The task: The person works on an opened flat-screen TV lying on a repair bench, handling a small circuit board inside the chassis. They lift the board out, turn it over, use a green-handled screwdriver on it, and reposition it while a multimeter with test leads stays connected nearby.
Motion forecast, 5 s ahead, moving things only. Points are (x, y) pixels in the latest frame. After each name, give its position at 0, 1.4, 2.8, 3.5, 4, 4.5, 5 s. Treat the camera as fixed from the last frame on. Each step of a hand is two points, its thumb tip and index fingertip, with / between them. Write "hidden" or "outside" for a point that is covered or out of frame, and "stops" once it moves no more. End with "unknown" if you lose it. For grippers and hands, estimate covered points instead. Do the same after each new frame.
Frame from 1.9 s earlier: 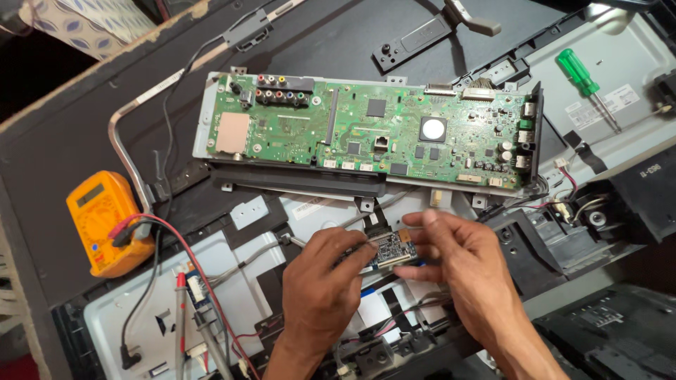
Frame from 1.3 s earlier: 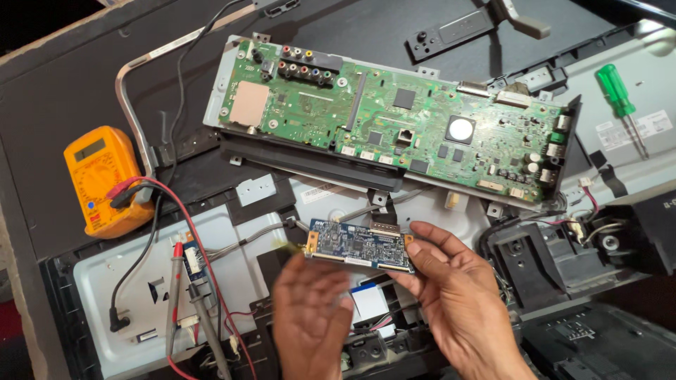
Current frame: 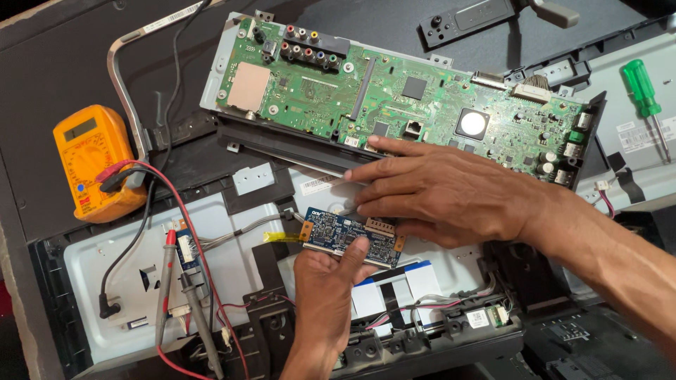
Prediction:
right hand: (401, 244)/(359, 214) (417, 233)/(376, 214) (405, 232)/(392, 206) (402, 229)/(393, 207) (410, 233)/(384, 209) (407, 224)/(398, 206) (407, 223)/(393, 203)

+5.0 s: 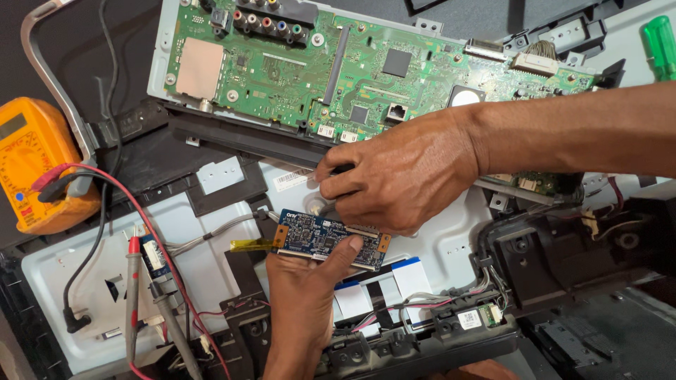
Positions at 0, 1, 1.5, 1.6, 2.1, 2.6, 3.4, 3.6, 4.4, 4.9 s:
small blue circuit board: (332, 240) (333, 244) (334, 244) (335, 245) (335, 243) (334, 244) (332, 244) (332, 244) (334, 245) (347, 249)
left hand: (354, 243)/(342, 223) (355, 244)/(347, 236) (355, 243)/(350, 240) (356, 244)/(351, 239) (361, 242)/(353, 232) (358, 243)/(345, 225) (354, 243)/(344, 234) (354, 245)/(345, 237) (351, 244)/(340, 220) (348, 252)/(346, 222)
right hand: (394, 219)/(378, 197) (398, 217)/(381, 199) (395, 228)/(364, 212) (389, 223)/(355, 210) (396, 215)/(381, 202) (400, 214)/(380, 201) (395, 217)/(381, 202) (394, 218)/(386, 204) (408, 189)/(355, 165) (403, 272)/(429, 218)

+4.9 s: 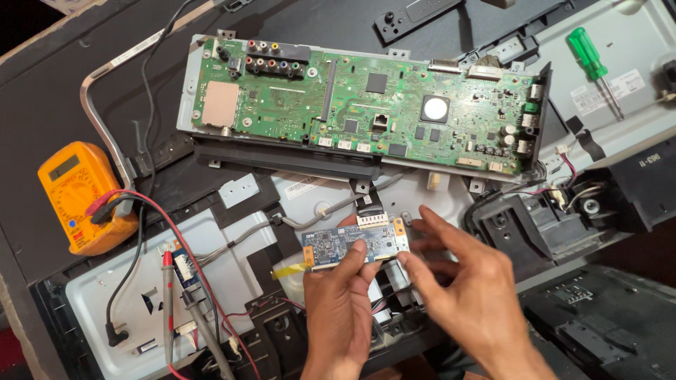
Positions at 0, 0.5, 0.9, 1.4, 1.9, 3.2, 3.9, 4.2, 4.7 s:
small blue circuit board: (355, 244) (352, 241) (339, 238) (343, 242) (362, 243) (375, 252) (359, 244) (353, 241) (382, 239)
green-handled screwdriver: (596, 70) (596, 70) (596, 70) (596, 70) (596, 70) (596, 70) (596, 70) (577, 77) (576, 163)
left hand: (356, 245)/(351, 221) (334, 244)/(347, 230) (322, 237)/(337, 229) (333, 247)/(326, 224) (382, 259)/(348, 222) (389, 270)/(369, 216) (345, 247)/(343, 231) (346, 249)/(309, 245) (437, 234)/(366, 217)
right hand: (406, 255)/(422, 206) (389, 257)/(394, 223) (378, 261)/(382, 231) (384, 255)/(388, 221) (399, 267)/(397, 228) (408, 266)/(403, 241) (614, 109)/(631, 84) (578, 95)/(587, 77) (541, 169)/(550, 160)

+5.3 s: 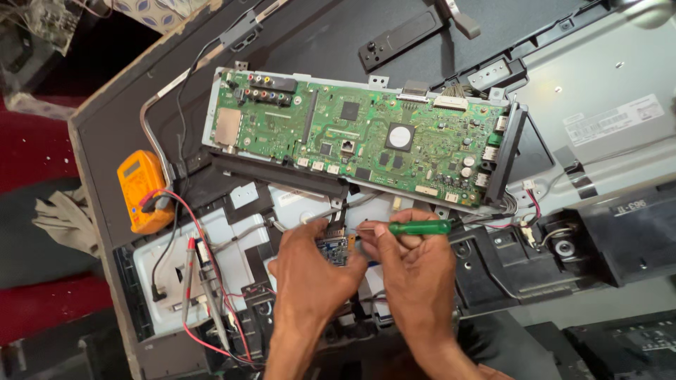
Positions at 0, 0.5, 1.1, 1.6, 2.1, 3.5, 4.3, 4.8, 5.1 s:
small blue circuit board: (327, 251) (314, 253) (316, 255) (320, 254) (332, 256) (345, 256) (326, 259) stops
green-handled screwdriver: (404, 228) (388, 241) (386, 239) (392, 236) (402, 233) (410, 228) (419, 229) (424, 235) (418, 232)
left hand: (356, 256)/(320, 222) (337, 259)/(316, 228) (340, 259)/(317, 226) (342, 252)/(322, 228) (338, 241)/(331, 232) (346, 236)/(332, 224) (316, 244)/(358, 232) (325, 238)/(352, 232) (328, 240)/(356, 226)
right hand: (381, 230)/(392, 219) (370, 231)/(361, 227) (366, 230)/(358, 228) (371, 229)/(363, 228) (378, 227)/(372, 227) (386, 221)/(377, 226) (395, 224)/(394, 221) (399, 226)/(411, 218) (393, 224)/(422, 214)

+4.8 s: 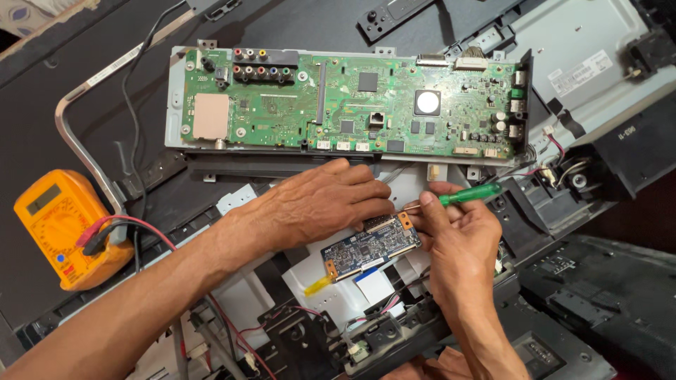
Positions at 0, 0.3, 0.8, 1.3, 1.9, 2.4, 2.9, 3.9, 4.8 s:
green-handled screwdriver: (453, 198) (449, 197) (447, 195) (441, 197) (436, 198) (471, 208) (427, 214) (427, 207) (427, 207)
right hand: (427, 195)/(431, 187) (423, 194)/(442, 181) (423, 194)/(440, 183) (415, 198)/(432, 188) (411, 197)/(429, 191) (441, 197)/(462, 191) (427, 223)/(435, 199) (336, 278)/(418, 203) (346, 277)/(412, 206)

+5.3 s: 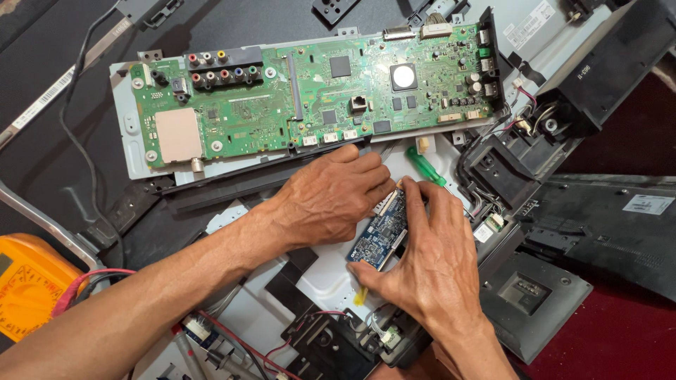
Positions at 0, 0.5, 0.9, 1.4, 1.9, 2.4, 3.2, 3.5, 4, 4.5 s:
small blue circuit board: (380, 232) (380, 233) (379, 233) (380, 233) (379, 233) (379, 232) (382, 224) (379, 204) (324, 210) (323, 214)
left hand: (363, 211)/(383, 187) (361, 215)/(380, 188) (363, 214)/(382, 189) (363, 213)/(386, 186) (364, 215)/(383, 192) (362, 216)/(385, 190) (387, 270)/(356, 195) (377, 238)/(356, 185) (323, 203)/(328, 191) (323, 209)/(320, 193)
right hand: (360, 267)/(410, 182) (356, 267)/(409, 182) (356, 266)/(410, 181) (358, 272)/(407, 184) (359, 269)/(409, 183) (358, 269)/(409, 185) (395, 227)/(418, 170) (400, 187)/(398, 153) (390, 179)/(382, 155) (375, 194)/(362, 172)

